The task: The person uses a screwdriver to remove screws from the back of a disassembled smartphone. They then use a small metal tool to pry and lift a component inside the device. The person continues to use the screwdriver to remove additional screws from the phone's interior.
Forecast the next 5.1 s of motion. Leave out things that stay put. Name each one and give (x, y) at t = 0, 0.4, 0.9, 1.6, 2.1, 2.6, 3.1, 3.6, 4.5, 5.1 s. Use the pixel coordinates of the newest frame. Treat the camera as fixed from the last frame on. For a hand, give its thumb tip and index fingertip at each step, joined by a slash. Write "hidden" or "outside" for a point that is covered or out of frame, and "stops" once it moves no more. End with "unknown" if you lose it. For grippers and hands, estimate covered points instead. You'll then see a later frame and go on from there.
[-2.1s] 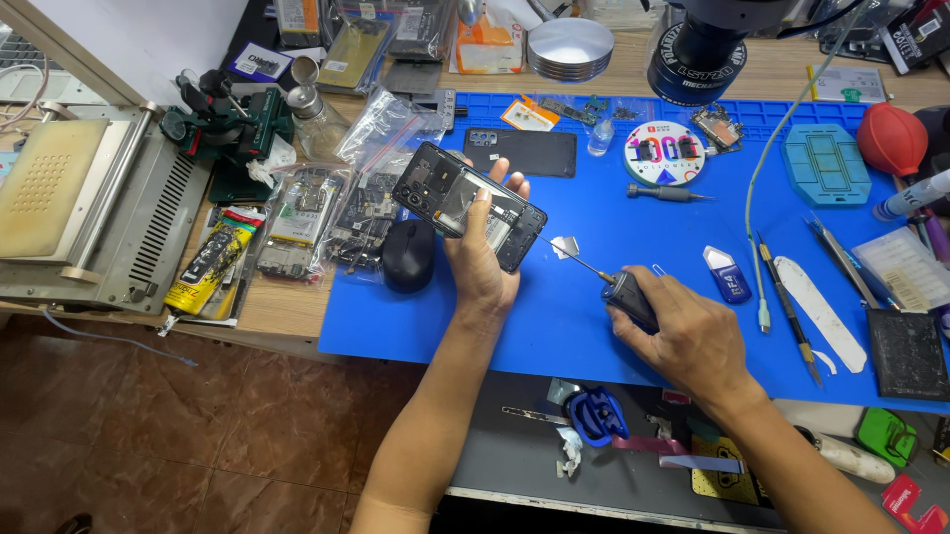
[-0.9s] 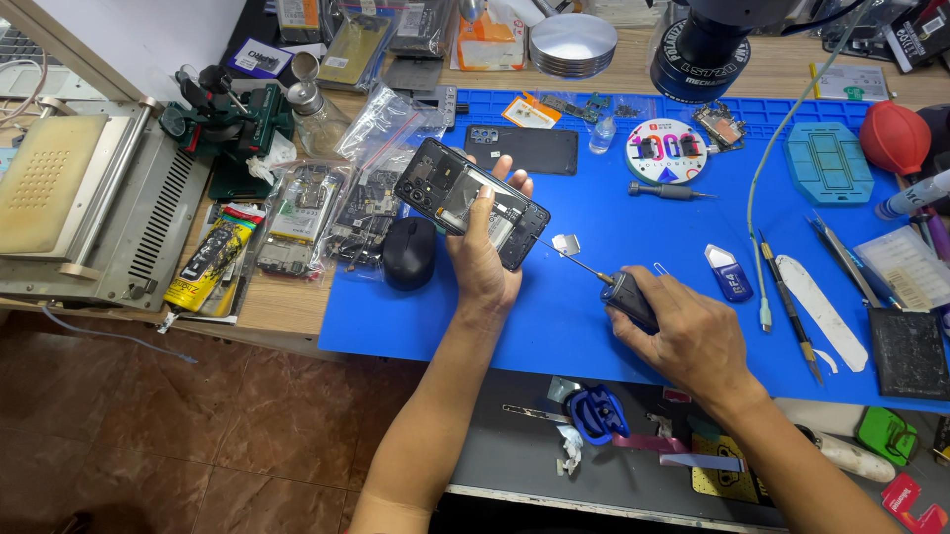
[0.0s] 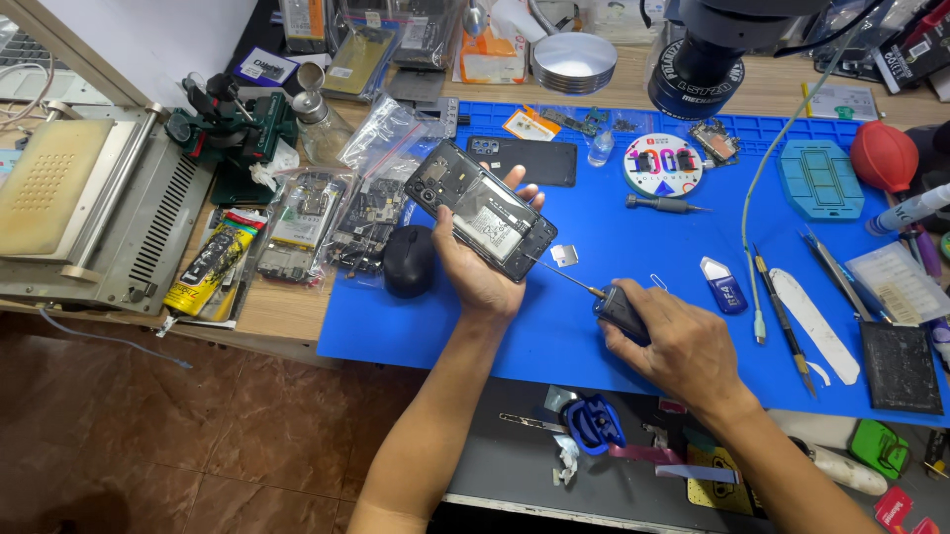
opened black smartphone: (481, 211) (485, 211) (484, 211) (482, 213) (480, 213) (482, 214) (518, 210) (497, 213) (503, 226) (489, 227)
black electric screwdriver with long metal shaft: (626, 317) (622, 317) (622, 317) (620, 319) (620, 320) (624, 314) (704, 302) (664, 356) (654, 360) (645, 356)
left hand: (443, 205)/(484, 164) (440, 207)/(487, 165) (441, 207)/(488, 166) (438, 207)/(486, 164) (437, 208)/(484, 166) (448, 208)/(488, 168) (531, 263)/(526, 190) (536, 271)/(503, 198) (545, 281)/(511, 217) (537, 279)/(497, 213)
right hand: (600, 325)/(614, 283) (594, 326)/(610, 286) (594, 324)/(608, 284) (595, 327)/(608, 286) (596, 327)/(609, 286) (599, 321)/(616, 282) (677, 295)/(702, 263) (637, 358)/(652, 322) (628, 359)/(648, 329) (620, 357)/(640, 328)

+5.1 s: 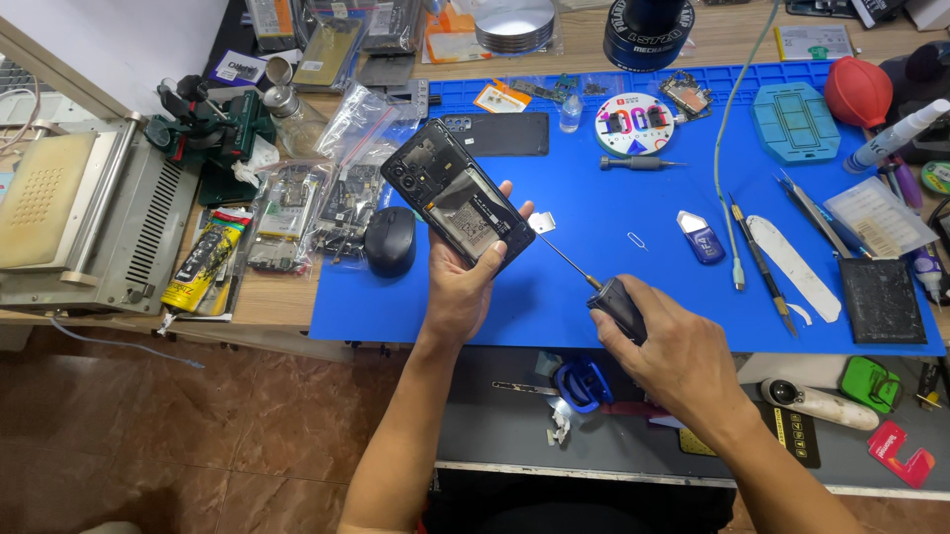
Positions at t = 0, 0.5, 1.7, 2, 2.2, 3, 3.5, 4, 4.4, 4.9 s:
opened black smartphone: (457, 199) (464, 204) (478, 214) (478, 214) (473, 212) (462, 213) (481, 210) (511, 226) (498, 220) (470, 220)
black electric screwdriver with long metal shaft: (620, 311) (616, 308) (600, 293) (592, 283) (598, 293) (619, 237) (655, 230) stops
left hand: (509, 246)/(465, 185) (516, 250)/(470, 190) (521, 264)/(486, 205) (521, 263)/(486, 205) (515, 261)/(479, 203) (504, 259)/(467, 204) (517, 242)/(491, 189) (533, 256)/(507, 200) (462, 231)/(516, 195) (427, 223)/(497, 195)
right hand: (597, 315)/(618, 286) (590, 313)/(613, 284) (573, 296)/(601, 271) (566, 288)/(595, 262) (570, 300)/(602, 273) (595, 247)/(625, 215) (557, 240)/(542, 208) (618, 246)/(608, 235) (711, 246)/(703, 244) (541, 396)/(543, 403)

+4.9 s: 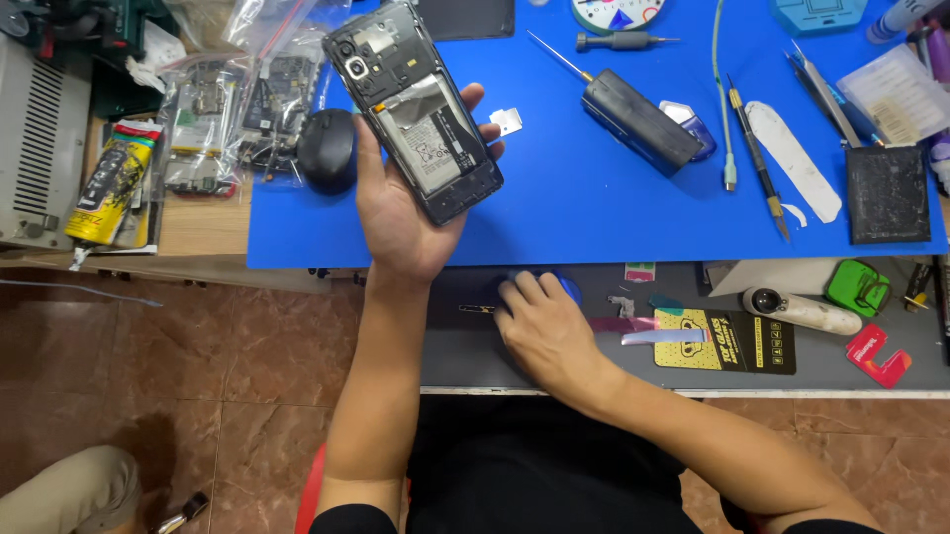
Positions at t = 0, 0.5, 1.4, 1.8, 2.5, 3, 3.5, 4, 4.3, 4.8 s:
opened black smartphone: (413, 113) (420, 112) (423, 139) (420, 144) (425, 145) (425, 145) (425, 143) (421, 145) (427, 150) (441, 154)
thin flat metal pry tool: (487, 309) (486, 307) (532, 209) (557, 199) (520, 186) (510, 183) (507, 180) (478, 133) (465, 119) hidden
left hand: (358, 118)/(445, 79) (370, 104)/(449, 72) (450, 144)/(451, 109) (427, 137)/(443, 100) (462, 143)/(450, 102) (463, 141)/(451, 102) (463, 142)/(450, 103) (462, 140)/(450, 102) (464, 142)/(456, 120) (478, 158)/(474, 147)
right hand: (512, 317)/(515, 324) (499, 316)/(499, 321) (551, 207)/(573, 199) (565, 192)/(566, 187) (519, 194)/(514, 185) (512, 195)/(502, 183) (514, 195)/(501, 179) (480, 148)/(465, 131) (467, 137)/(457, 117) (467, 123)/(456, 104)

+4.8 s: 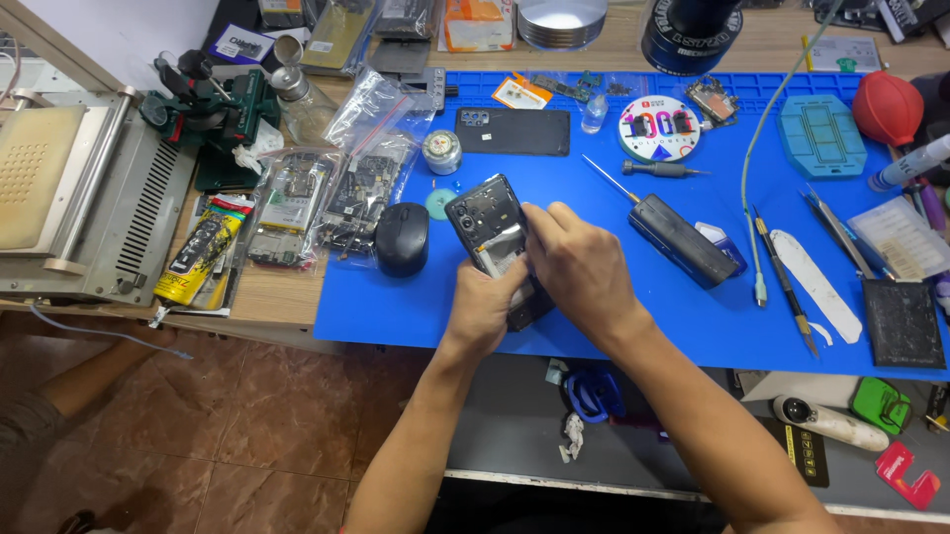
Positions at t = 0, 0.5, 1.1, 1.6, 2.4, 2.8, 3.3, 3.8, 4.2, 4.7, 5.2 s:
opened black smartphone: (499, 249) (504, 257) (508, 257) (480, 246) (466, 259) (467, 257) (461, 258) (470, 257) (498, 244) stops
thin flat metal pry tool: hidden hidden hidden (562, 296) (581, 277) (591, 276) (584, 285) (555, 295) (536, 322) (530, 324) (519, 309)
left hand: (532, 256)/(528, 245) (539, 261)/(530, 248) (539, 264)/(531, 246) (514, 244)/(496, 203) (488, 255)/(469, 206) (481, 249)/(470, 206) (485, 252)/(463, 206) (451, 248)/(478, 201) (434, 217)/(528, 196) (435, 219)/(527, 197) (430, 222)/(516, 196)
right hand: (531, 230)/(524, 213) (525, 206)/(516, 187) (531, 210)/(522, 191) (567, 308)/(558, 297) (579, 280)/(567, 272) (585, 269)/(581, 278) (571, 284)/(573, 287) (554, 310)/(543, 290) (541, 336)/(534, 326) (530, 335)/(532, 333) (509, 313)/(515, 316)

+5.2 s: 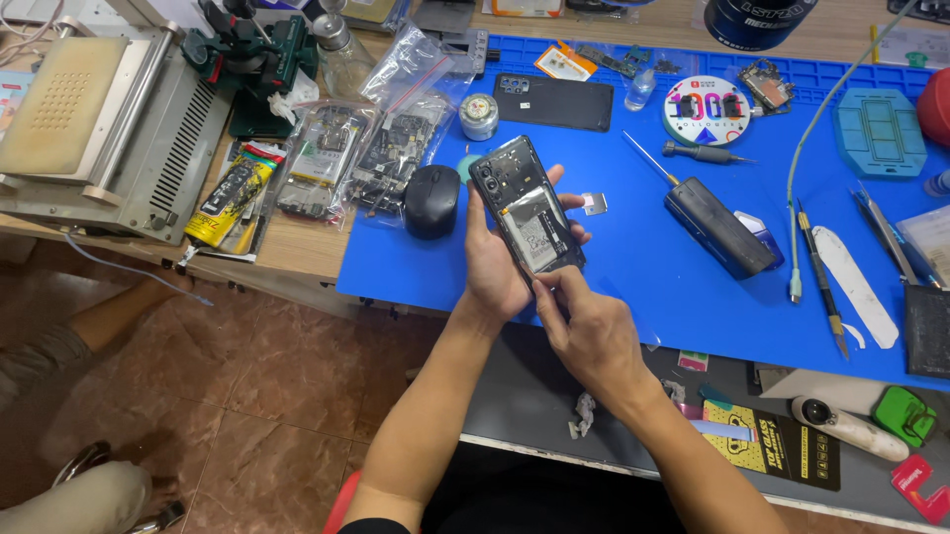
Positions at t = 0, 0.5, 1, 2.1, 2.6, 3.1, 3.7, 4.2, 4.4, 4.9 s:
opened black smartphone: (527, 215) (524, 220) (526, 219) (524, 218) (531, 218) (531, 218) (549, 229) (566, 264) (565, 291) (554, 233)
black electric screwdriver with long metal shaft: (718, 225) (718, 225) (718, 225) (718, 225) (718, 225) (718, 225) (708, 224) (716, 230) (692, 247) (673, 268)
thin flat metal pry tool: (546, 283) (549, 287) (536, 283) (547, 291) (546, 283) (541, 284) (663, 258) stops
left hand: (467, 186)/(557, 168) (461, 186)/(555, 173) (466, 186)/(559, 175) (463, 189)/(553, 170) (470, 189)/(565, 171) (471, 189)/(568, 173) (502, 185)/(595, 194) (538, 206)/(615, 242) (548, 228)/(616, 282) (413, 220)/(525, 202)
right hand: (538, 286)/(543, 289) (546, 292)/(547, 290) (534, 283)/(538, 282) (545, 295)/(549, 293) (543, 286)/(542, 283) (538, 286)/(538, 285) (699, 223)/(731, 186) (675, 232)/(687, 202) (650, 238)/(651, 225) (643, 245)/(650, 235)

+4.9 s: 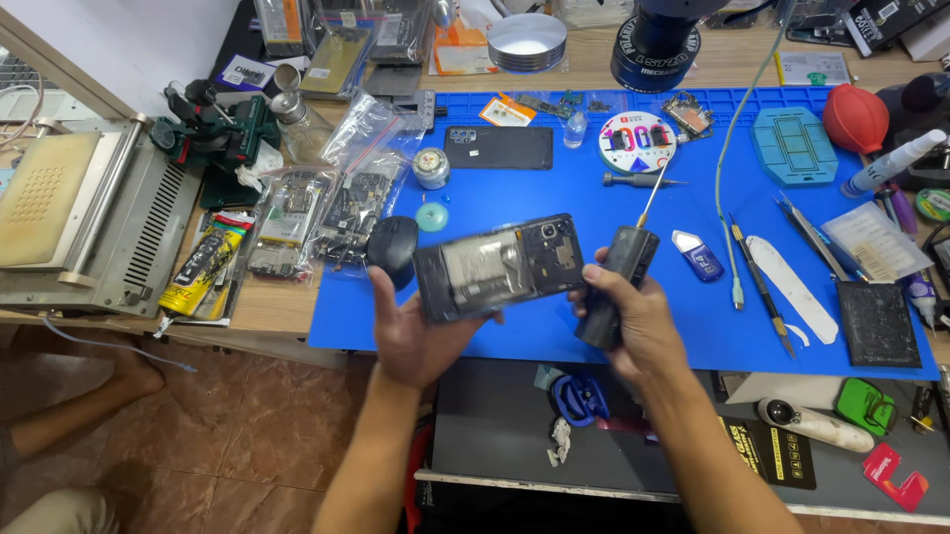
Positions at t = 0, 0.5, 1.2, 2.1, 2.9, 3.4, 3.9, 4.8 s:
opened black smartphone: (499, 268) (453, 204) (451, 200) (453, 202) (485, 207) (508, 220) stops
black electric screwdriver with long metal shaft: (617, 286) (610, 315) (616, 324) (610, 327) (632, 322) (655, 311) (648, 312) (614, 309)
left hand: (366, 271)/(467, 243) (398, 191)/(442, 155) (417, 187)/(472, 160) (419, 185)/(480, 164) (428, 181)/(521, 177) (466, 183)/(544, 187) (470, 185)/(545, 193) (470, 187)/(547, 195)
right hand: (586, 269)/(595, 258) (600, 295)/(594, 280) (593, 326)/(608, 297) (587, 335)/(605, 299) (615, 340)/(619, 289) (643, 335)/(641, 284) (638, 338)/(630, 288) (604, 333)/(598, 286)

